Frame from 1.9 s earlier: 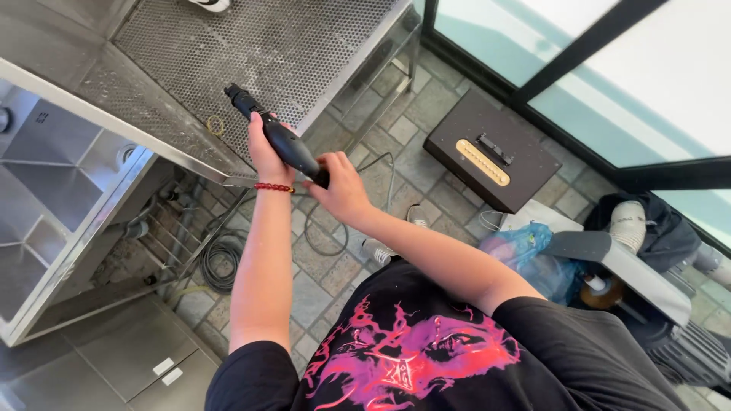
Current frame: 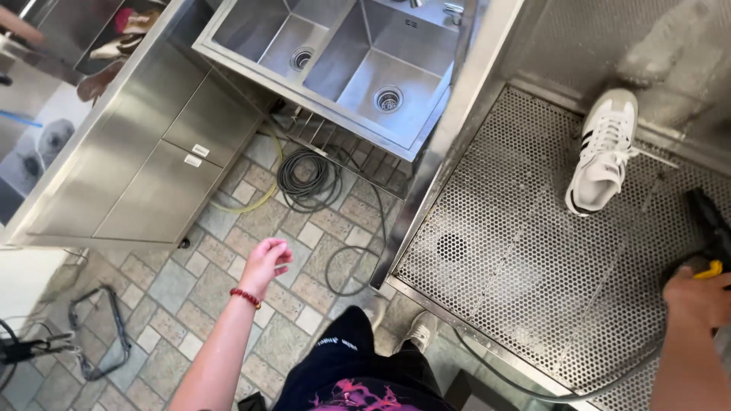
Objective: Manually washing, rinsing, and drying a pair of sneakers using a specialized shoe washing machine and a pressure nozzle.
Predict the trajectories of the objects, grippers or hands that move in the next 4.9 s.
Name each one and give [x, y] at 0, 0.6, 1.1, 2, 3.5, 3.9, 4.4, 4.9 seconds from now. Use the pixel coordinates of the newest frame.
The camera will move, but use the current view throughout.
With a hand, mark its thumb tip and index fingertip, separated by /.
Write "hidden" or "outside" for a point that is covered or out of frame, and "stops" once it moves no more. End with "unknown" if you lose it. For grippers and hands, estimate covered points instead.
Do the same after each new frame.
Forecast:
chrome gooseneck faucet: hidden outside outside [396, 8] outside stops
left hand: [282, 244]/[286, 243] [256, 161]/[259, 160] [234, 78]/[235, 76] [378, 9]/[380, 10] [440, 91]/[433, 82] [420, 105]/[410, 91] [410, 85]/[414, 91] [414, 93]/[415, 94]
right hand: [694, 272]/outside [335, 178]/[351, 163] [392, 18]/outside [411, 29]/[393, 27] [398, 67]/[386, 66] [409, 84]/[397, 85] [407, 81]/[407, 88] [408, 75]/[402, 76]

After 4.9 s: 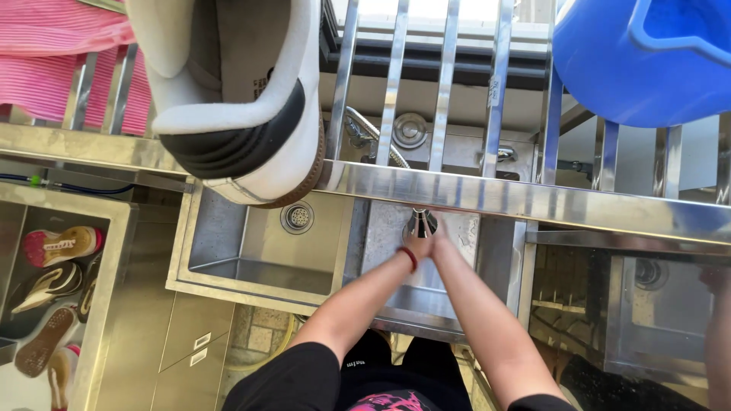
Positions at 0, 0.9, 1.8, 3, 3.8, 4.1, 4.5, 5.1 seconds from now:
left hand: [430, 218]/[429, 214] [426, 218]/[430, 221] [424, 212]/[428, 214] [363, 154]/[370, 154] [405, 213]/[412, 216] [360, 232]/[357, 238] [251, 236]/[260, 243] [251, 349]/[273, 324]
right hand: [423, 210]/[415, 213] [423, 214]/[418, 220] [422, 215]/[426, 213] [428, 212]/[425, 225] [379, 217]/[383, 235] [394, 235]/[398, 230] [416, 254]/[443, 246] outside/[242, 404]

